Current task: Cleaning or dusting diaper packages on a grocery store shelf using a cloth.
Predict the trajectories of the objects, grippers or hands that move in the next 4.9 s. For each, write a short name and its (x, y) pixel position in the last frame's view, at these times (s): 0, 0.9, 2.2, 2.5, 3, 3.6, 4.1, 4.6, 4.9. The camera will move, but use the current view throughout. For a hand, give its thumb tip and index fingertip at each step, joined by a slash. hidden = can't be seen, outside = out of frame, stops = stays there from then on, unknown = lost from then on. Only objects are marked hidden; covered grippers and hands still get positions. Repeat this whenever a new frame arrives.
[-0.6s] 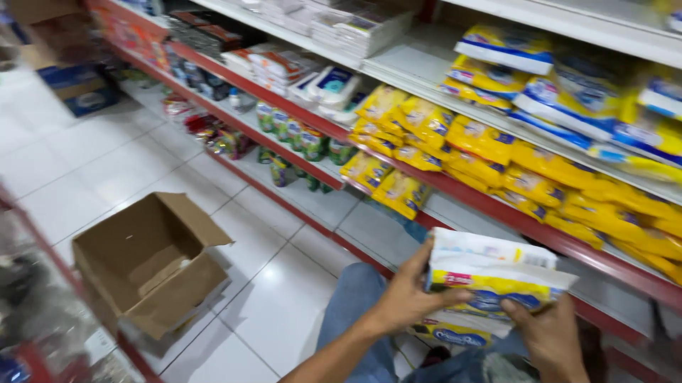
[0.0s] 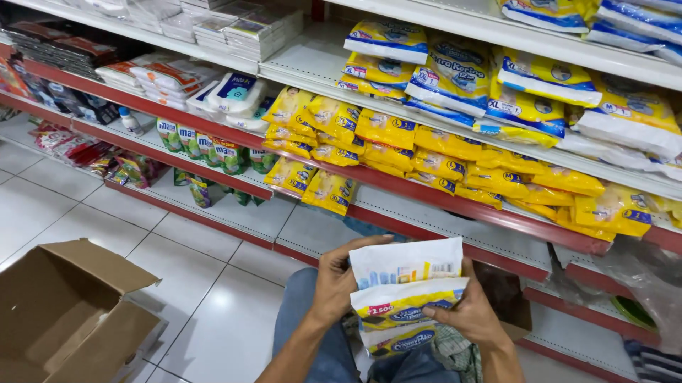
strip of yellow and white diaper packs: (405, 295) (404, 287) (423, 258) (463, 230) (543, 342) (460, 348) (437, 261) (428, 262) (421, 266)
left hand: (379, 262)/(389, 242) (380, 255)/(389, 239) (405, 259)/(368, 212) (343, 278)/(352, 275) (344, 273)/(375, 279) (350, 257)/(358, 253) (366, 223)/(366, 196) (380, 220)/(385, 187) (384, 222)/(390, 188)
right hand: (424, 312)/(441, 256) (426, 290)/(439, 270) (421, 278)/(432, 239) (461, 247)/(474, 213) (567, 317)/(563, 283) (544, 313)/(541, 267) (481, 279)/(487, 229) (455, 289)/(456, 243) (442, 286)/(454, 247)

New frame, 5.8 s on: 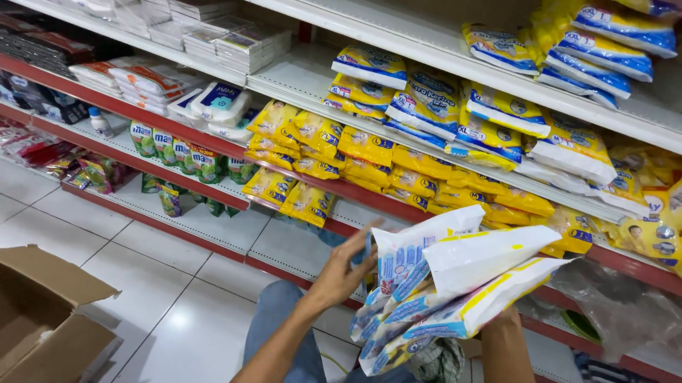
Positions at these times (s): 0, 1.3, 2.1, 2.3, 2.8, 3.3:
strip of yellow and white diaper packs: (448, 285) (418, 292) (410, 282) (416, 277) (395, 259) (376, 227)
left hand: (381, 254)/(369, 215) (366, 246)/(380, 248) (361, 225)/(393, 224) (353, 210)/(384, 199) (389, 273)/(364, 218) (373, 219)/(345, 176)
right hand: (482, 266)/(459, 239) (433, 317)/(440, 277) (416, 298)/(418, 266) (444, 293)/(432, 256) (408, 289)/(410, 258) (396, 254)/(400, 214)

